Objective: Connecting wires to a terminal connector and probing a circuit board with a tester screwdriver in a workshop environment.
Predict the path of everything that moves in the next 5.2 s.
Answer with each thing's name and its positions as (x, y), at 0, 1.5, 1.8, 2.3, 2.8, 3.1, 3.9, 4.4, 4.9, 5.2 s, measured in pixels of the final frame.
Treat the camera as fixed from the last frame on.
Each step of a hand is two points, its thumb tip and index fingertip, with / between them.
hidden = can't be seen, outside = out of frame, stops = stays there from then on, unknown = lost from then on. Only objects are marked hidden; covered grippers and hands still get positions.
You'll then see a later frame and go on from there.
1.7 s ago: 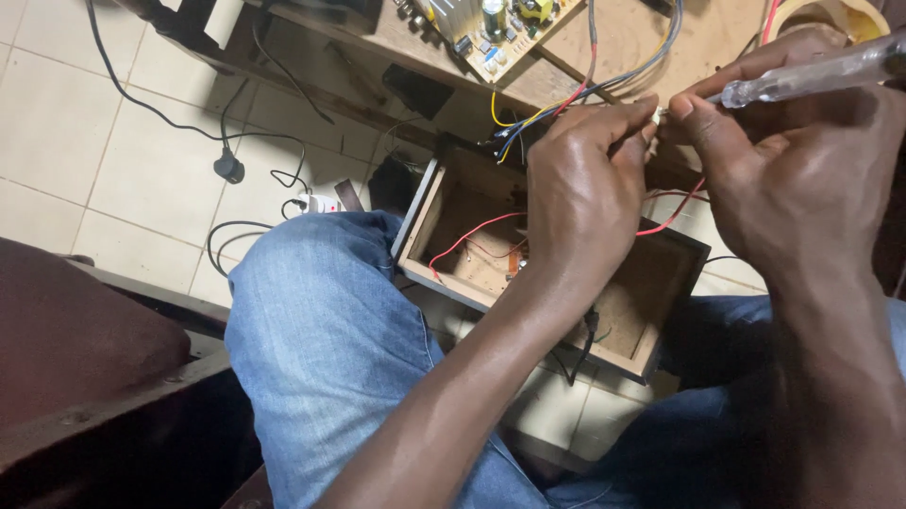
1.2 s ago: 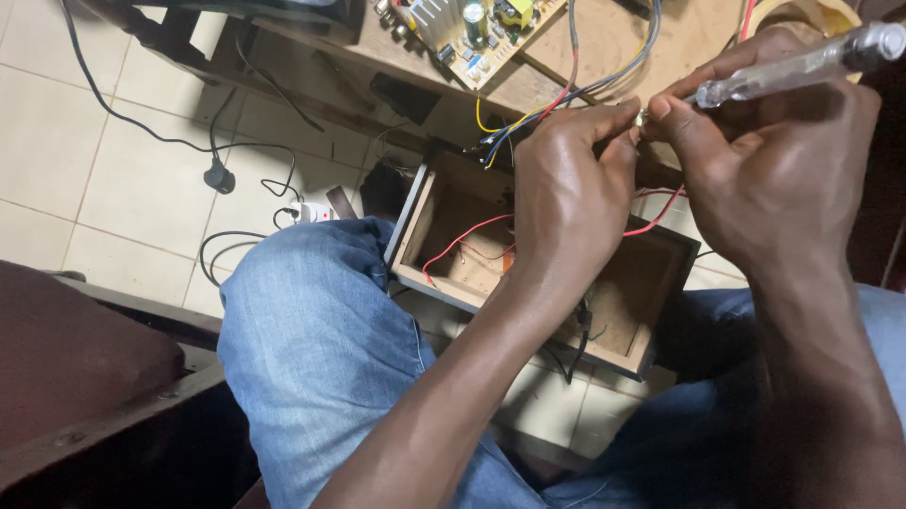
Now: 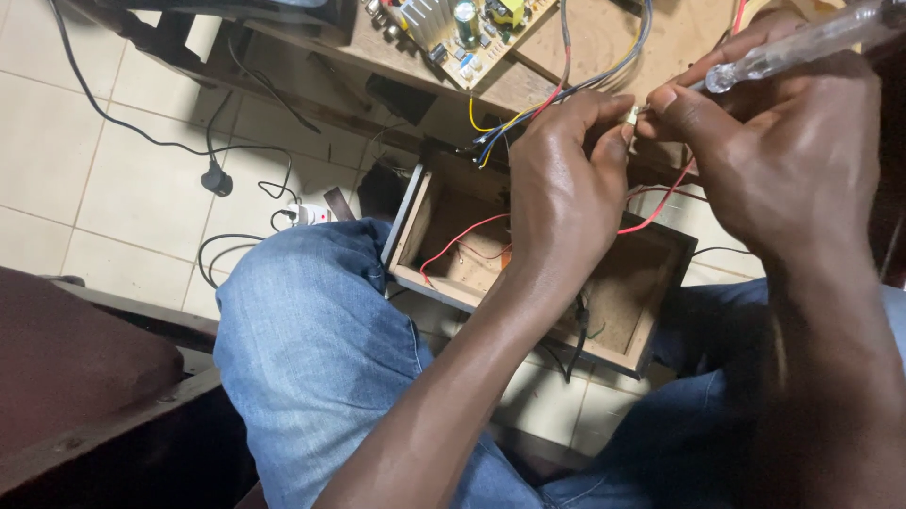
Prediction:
clear-handled tester screwdriver: (764, 62) (748, 37) (787, 33) (802, 81) (714, 127) (709, 120) (792, 117) (712, 122) (742, 113) (739, 113)
small white plastic terminal connector: (631, 117) (608, 144) (612, 147) (592, 133) (587, 122) (593, 133) (597, 140) (604, 133) (629, 148) (631, 147)
black cable with red and blue wires: (582, 314) (582, 314) (582, 314) (582, 314) (561, 259) (556, 255) (560, 288) (555, 270) (567, 260) (568, 265)
left hand: (615, 133)/(628, 100) (607, 162)/(622, 122) (610, 167)/(623, 118) (596, 151)/(591, 117) (590, 156)/(575, 116) (594, 153)/(594, 116) (599, 156)/(602, 123) (604, 164)/(597, 118) (622, 171)/(622, 137) (627, 171)/(632, 130)
right hand: (661, 92)/(710, 79) (663, 102)/(711, 66) (694, 76)/(721, 58) (683, 131)/(698, 107) (602, 163)/(606, 147) (605, 174)/(611, 166) (782, 87)/(712, 153) (615, 167)/(616, 159) (642, 172)/(651, 193) (644, 173)/(660, 188)

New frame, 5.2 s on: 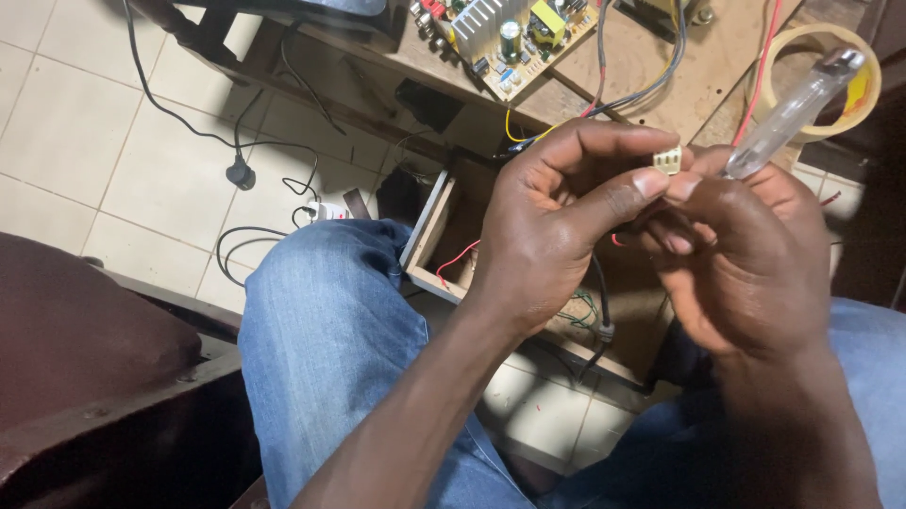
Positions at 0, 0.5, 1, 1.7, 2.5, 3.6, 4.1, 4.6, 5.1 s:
clear-handled tester screwdriver: (769, 137) (828, 145) (738, 159) (737, 155) (741, 150) (764, 152) (775, 155) (770, 151) (775, 159)
small white plastic terminal connector: (667, 161) (641, 143) (641, 144) (640, 135) (660, 143) (663, 148) (666, 160) (659, 159) (666, 168)
black cable with red and blue wires: (599, 269) (597, 297) (591, 293) (594, 255) (593, 254) (611, 237) (611, 239) (619, 239) (621, 241)
left hand: (662, 183)/(668, 146) (635, 156)/(639, 124) (634, 157)/(638, 130) (639, 160)/(631, 124) (648, 159)/(654, 133) (653, 160)/(667, 116) (659, 173)/(677, 137) (650, 167)/(668, 140) (654, 179)/(676, 147)
right hand: (675, 187)/(690, 201) (736, 161)/(701, 169) (644, 177)/(646, 173) (643, 195)/(659, 171) (661, 179)/(666, 202) (677, 173)/(676, 194) (685, 176)/(685, 194) (681, 178)/(683, 194) (682, 181)/(675, 193)

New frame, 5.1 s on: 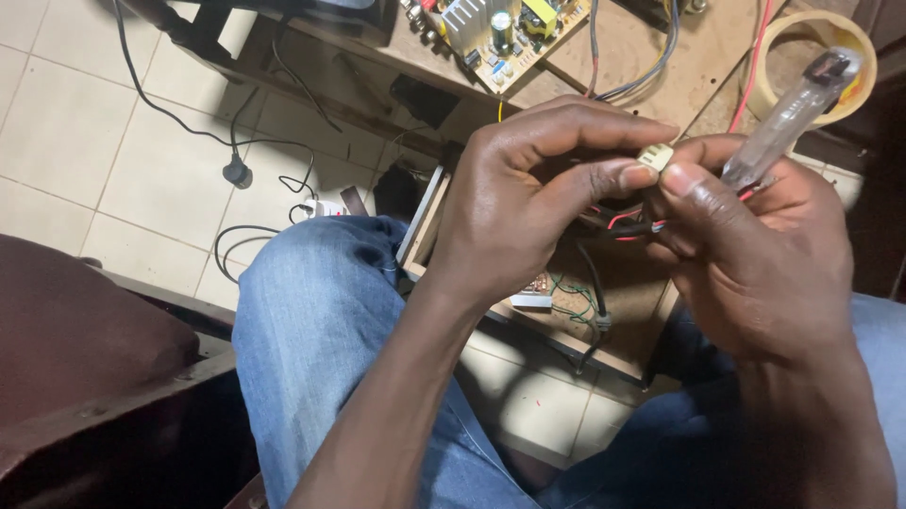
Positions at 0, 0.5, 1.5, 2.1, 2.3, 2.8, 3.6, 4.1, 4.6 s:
clear-handled tester screwdriver: (766, 147) (783, 145) (768, 154) (786, 147) (787, 150) (778, 151) (770, 165) (762, 167) (788, 203)
small white plastic terminal connector: (655, 157) (656, 162) (655, 162) (677, 166) (671, 165) (675, 171) (667, 180) (656, 170) (656, 175)
black cable with red and blue wires: (612, 232) (610, 228) (608, 243) (631, 245) (630, 249) (629, 243) (617, 245) (623, 250) (630, 255)
left hand: (643, 168)/(665, 135) (647, 171)/(665, 147) (636, 168)/(663, 143) (668, 183)/(689, 147) (667, 178)/(675, 151) (670, 180)/(685, 161) (657, 168)/(671, 167) (643, 162)/(660, 158) (640, 172)/(663, 160)
right hand: (673, 171)/(667, 183) (678, 172)/(685, 180) (674, 165)/(672, 170) (693, 177)/(697, 197) (688, 179)/(686, 203) (692, 185)/(679, 187) (674, 178)/(680, 189) (673, 167)/(681, 176) (657, 200)/(683, 184)

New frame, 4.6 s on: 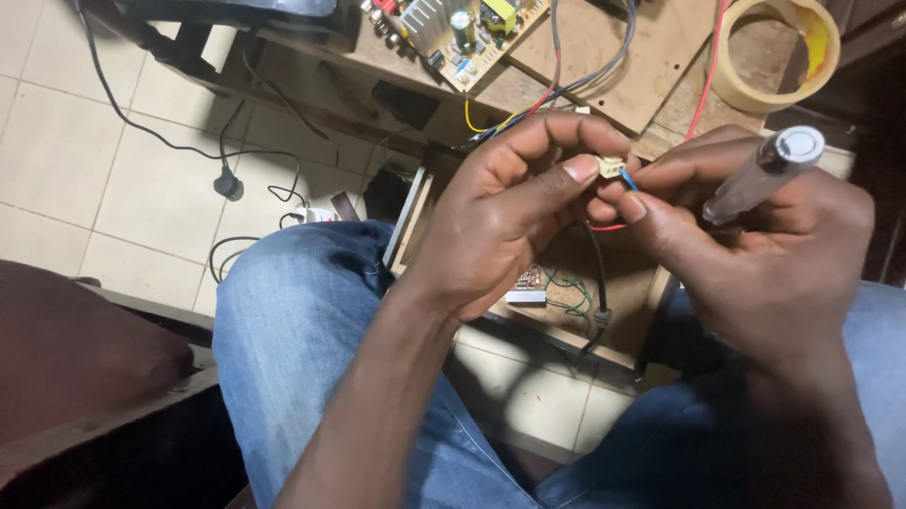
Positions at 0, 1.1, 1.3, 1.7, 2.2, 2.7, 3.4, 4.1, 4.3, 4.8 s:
clear-handled tester screwdriver: (743, 187) (726, 173) (728, 165) (736, 159) (736, 161) (699, 186) (724, 183) (718, 175) (733, 173) (758, 180)
small white plastic terminal connector: (610, 167) (621, 167) (622, 168) (630, 179) (626, 158) (618, 143) (574, 119) (618, 144) (618, 148) (629, 160)
black cable with red and blue wires: (595, 247) (594, 242) (594, 244) (602, 246) (609, 240) (606, 234) (603, 221) (614, 236) stops
left hand: (592, 164)/(617, 151) (615, 185)/(617, 112) (614, 178)/(619, 116) (636, 193)/(628, 134) (628, 193)/(616, 114) (611, 159)/(614, 142) (567, 133)/(581, 119) (600, 162)/(622, 135) (604, 156)/(636, 117) (628, 176)/(642, 131)
right hand: (616, 191)/(641, 173) (626, 187)/(644, 182) (629, 192)/(639, 178) (631, 173)/(644, 170) (634, 172)/(648, 168) (622, 175)/(630, 175) (582, 222)/(613, 204) (617, 180)/(631, 171) (621, 174)/(639, 172) (631, 179)/(655, 181)

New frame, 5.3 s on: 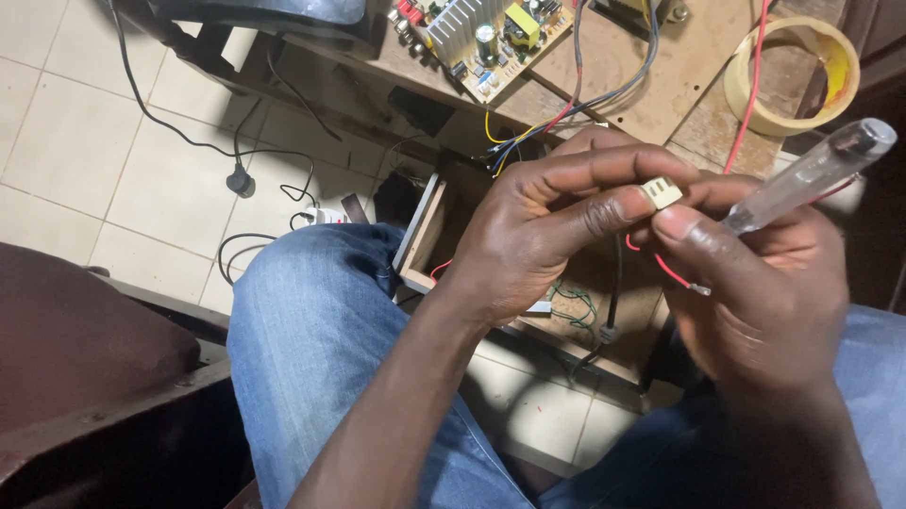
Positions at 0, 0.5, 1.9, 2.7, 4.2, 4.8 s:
clear-handled tester screwdriver: (779, 195) (777, 182) (836, 242) (824, 240) (828, 280) (838, 205)
small white plastic terminal connector: (661, 192) (664, 203) (649, 172) (655, 177) (664, 196) (670, 210)
black cable with red and blue wires: (619, 257) (610, 265) (626, 260) (620, 265) (627, 278) (628, 289)
left hand: (647, 202)/(681, 177) (656, 212)/(688, 194) (637, 180)/(676, 158) (644, 193)/(670, 158) (657, 207)/(680, 184) (655, 211)/(629, 185)
right hand: (667, 225)/(669, 213) (672, 225)/(685, 212) (729, 196)/(737, 191) (720, 188)/(754, 206) (704, 231)/(716, 235) (713, 222)/(699, 161)

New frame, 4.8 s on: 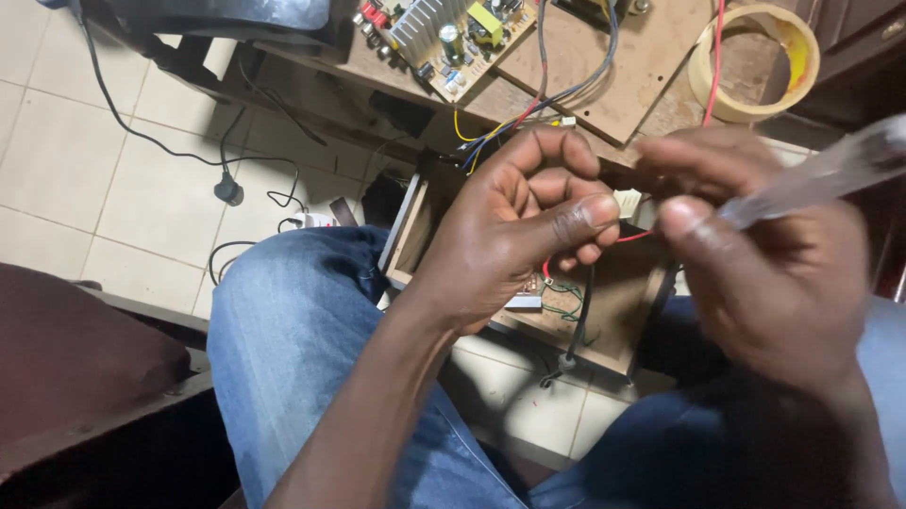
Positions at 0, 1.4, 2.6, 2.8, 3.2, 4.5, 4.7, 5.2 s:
clear-handled tester screwdriver: (786, 192) (740, 163) hidden hidden (693, 72) (682, 25) stops
small white plastic terminal connector: (626, 204) (625, 188) hidden hidden (682, 106) (667, 101) stops
black cable with red and blue wires: (589, 283) (549, 235) (519, 235) (524, 229) (563, 244) (519, 207) (552, 193) (609, 203)
left hand: (610, 205)/(587, 180) (592, 204)/(578, 216) (557, 194)/(548, 195) (510, 141)/(510, 144) (585, 161)/(589, 146) (514, 142)/(521, 114) (544, 146)/(539, 102) (574, 219)/(606, 180)
right hand: (669, 213)/(655, 153) (621, 195)/(643, 174) outside (825, 106)/(782, 106) (684, 117)/(709, 96) (527, 221)/(545, 184) (570, 180)/(597, 165) (632, 192)/(655, 170)

